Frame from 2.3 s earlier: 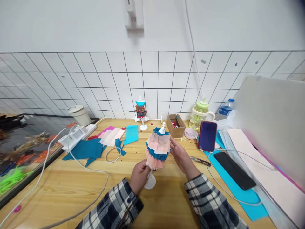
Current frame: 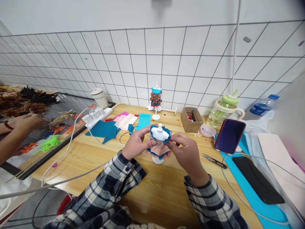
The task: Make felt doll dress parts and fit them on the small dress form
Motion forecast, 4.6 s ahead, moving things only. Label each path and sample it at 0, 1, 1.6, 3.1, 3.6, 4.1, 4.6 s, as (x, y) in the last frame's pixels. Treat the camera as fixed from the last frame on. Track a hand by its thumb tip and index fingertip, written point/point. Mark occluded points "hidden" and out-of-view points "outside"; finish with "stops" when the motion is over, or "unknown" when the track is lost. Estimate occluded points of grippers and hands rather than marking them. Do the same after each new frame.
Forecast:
left hand: (158, 142)/(159, 130) (158, 146)/(159, 124) (158, 146)/(158, 129) (152, 141)/(149, 128) (155, 140)/(152, 127) (155, 145)/(145, 133) (153, 145)/(151, 140)
right hand: (167, 141)/(164, 141) (168, 142)/(168, 132) (168, 143)/(167, 136) (162, 144)/(166, 136) (161, 145)/(166, 135) (163, 142)/(166, 136) (163, 141)/(166, 136)

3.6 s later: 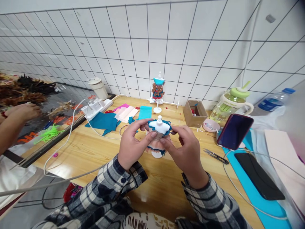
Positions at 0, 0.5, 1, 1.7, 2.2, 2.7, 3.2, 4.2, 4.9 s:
small white dress form with peach and teal ruffled dress: (158, 136) (160, 135) (160, 133) (158, 135) (159, 135) (157, 134) (155, 149) (167, 127) (162, 123)
left hand: (156, 133)/(153, 120) (156, 139)/(146, 126) (154, 138)/(152, 134) (153, 135)/(148, 120) (152, 133)/(148, 122) (150, 135)/(146, 115) (148, 157)/(149, 144) (166, 126)/(163, 110) (158, 121)/(158, 111)
right hand: (162, 139)/(168, 129) (164, 136)/(168, 130) (164, 135)/(168, 129) (166, 137)/(169, 130) (169, 137)/(170, 133) (164, 139)/(174, 124) (158, 159)/(159, 144) (170, 128)/(173, 120) (175, 140)/(173, 138)

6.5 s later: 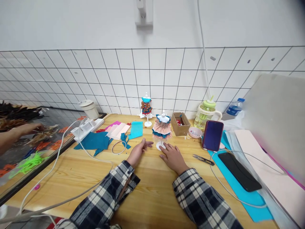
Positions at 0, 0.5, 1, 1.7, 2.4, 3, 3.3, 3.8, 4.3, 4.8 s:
small white dress form with peach and teal ruffled dress: (162, 129) (162, 129) (161, 129) (161, 132) (151, 133) (150, 136) (148, 133) (147, 136) (148, 138) (153, 142)
small peach pleated piece: hidden hidden hidden hidden hidden (157, 146) (176, 161) (176, 166) (173, 168) (163, 149)
left hand: (146, 140)/(153, 143) (152, 135)/(152, 135) (150, 133)/(151, 134) (149, 137)/(150, 142) unknown
right hand: (161, 155)/(159, 147) (161, 156)/(160, 146) (161, 155)/(160, 146) (161, 148)/(165, 147) (154, 154)/(154, 164) (166, 142)/(166, 139) (172, 139)/(173, 140) (180, 161)/(175, 158) (176, 166)/(170, 165) (168, 149)/(163, 146)

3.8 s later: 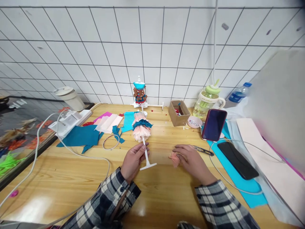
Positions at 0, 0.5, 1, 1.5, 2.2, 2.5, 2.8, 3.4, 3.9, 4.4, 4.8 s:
small white dress form with peach and teal ruffled dress: (142, 130) (142, 131) (148, 136) (145, 136) (145, 137) (145, 137) (144, 138) (145, 135) (142, 134) (143, 128) (165, 116)
small peach pleated piece: (175, 160) (171, 161) (161, 147) (153, 140) (154, 139) (154, 138) (152, 138) (152, 138) (149, 137) hidden hidden
left hand: (147, 146)/(148, 143) (148, 150)/(149, 147) (152, 154)/(154, 152) (152, 155)/(155, 153) (154, 158)/(157, 155) (155, 159)/(158, 156) (155, 159)/(158, 157) (152, 158)/(156, 154) (150, 154)/(154, 150) (146, 144)/(149, 142) (160, 129)/(163, 130)
right hand: (179, 155)/(174, 152) (175, 160)/(169, 159) (167, 147)/(161, 144) (155, 141)/(152, 138) (157, 138)/(156, 138) (157, 137)/(156, 137) (154, 138)/(154, 137) (154, 139)/(154, 137) (150, 144)/(149, 141) (165, 150)/(159, 146) (172, 146)/(167, 144)

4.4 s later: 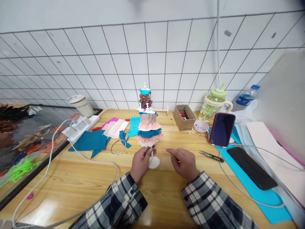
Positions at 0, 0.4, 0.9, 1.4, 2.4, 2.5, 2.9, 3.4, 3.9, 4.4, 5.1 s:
small white dress form with peach and teal ruffled dress: (150, 132) (171, 120) (168, 124) stops
long teal felt strip: (123, 138) (123, 138) (123, 138) (123, 138) (122, 137) (123, 137) (150, 158) (160, 161) (159, 165) (161, 157) (164, 159)
left hand: (152, 149)/(155, 146) (166, 133)/(168, 134) (165, 136)/(167, 136) (135, 141)/(136, 138) (117, 137)/(119, 135) (119, 137)/(120, 136) (144, 156)/(146, 153) (140, 150)/(139, 146) (151, 161)/(153, 161) (145, 156)/(145, 159) (143, 160)/(147, 160)
right hand: (172, 154)/(166, 150) (178, 150)/(173, 148) (177, 149)/(172, 148) (177, 152)/(174, 151) (176, 152)/(172, 152) (176, 153)/(171, 152) (159, 168)/(163, 145) (161, 165)/(158, 160) (160, 169)/(155, 160) (173, 158)/(169, 154) (187, 159)/(184, 159)

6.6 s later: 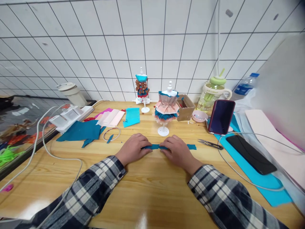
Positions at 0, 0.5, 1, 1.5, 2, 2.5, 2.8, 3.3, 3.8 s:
long teal felt strip: (160, 147) (158, 148) (159, 148) (159, 149) (157, 145) (154, 149) (166, 152) (146, 141) (152, 142)
black-handled thread snips: (211, 144) (211, 144) (211, 144) (211, 144) (211, 144) (211, 144) (211, 144) (204, 139) (163, 153)
left hand: (150, 149)/(152, 146) (153, 148)/(152, 149) (150, 149)/(150, 149) (149, 149)/(150, 149) (136, 142)/(140, 142) (153, 151)/(157, 136) (161, 154)/(157, 158) (147, 142)/(148, 138) (154, 149)/(153, 136)
right hand: (162, 150)/(160, 148) (156, 153)/(155, 150) (159, 149)/(158, 151) (157, 150)/(157, 150) (170, 150)/(169, 144) (165, 155)/(163, 153) (173, 148)/(169, 142) (202, 140)/(205, 140) (162, 152)/(158, 155)

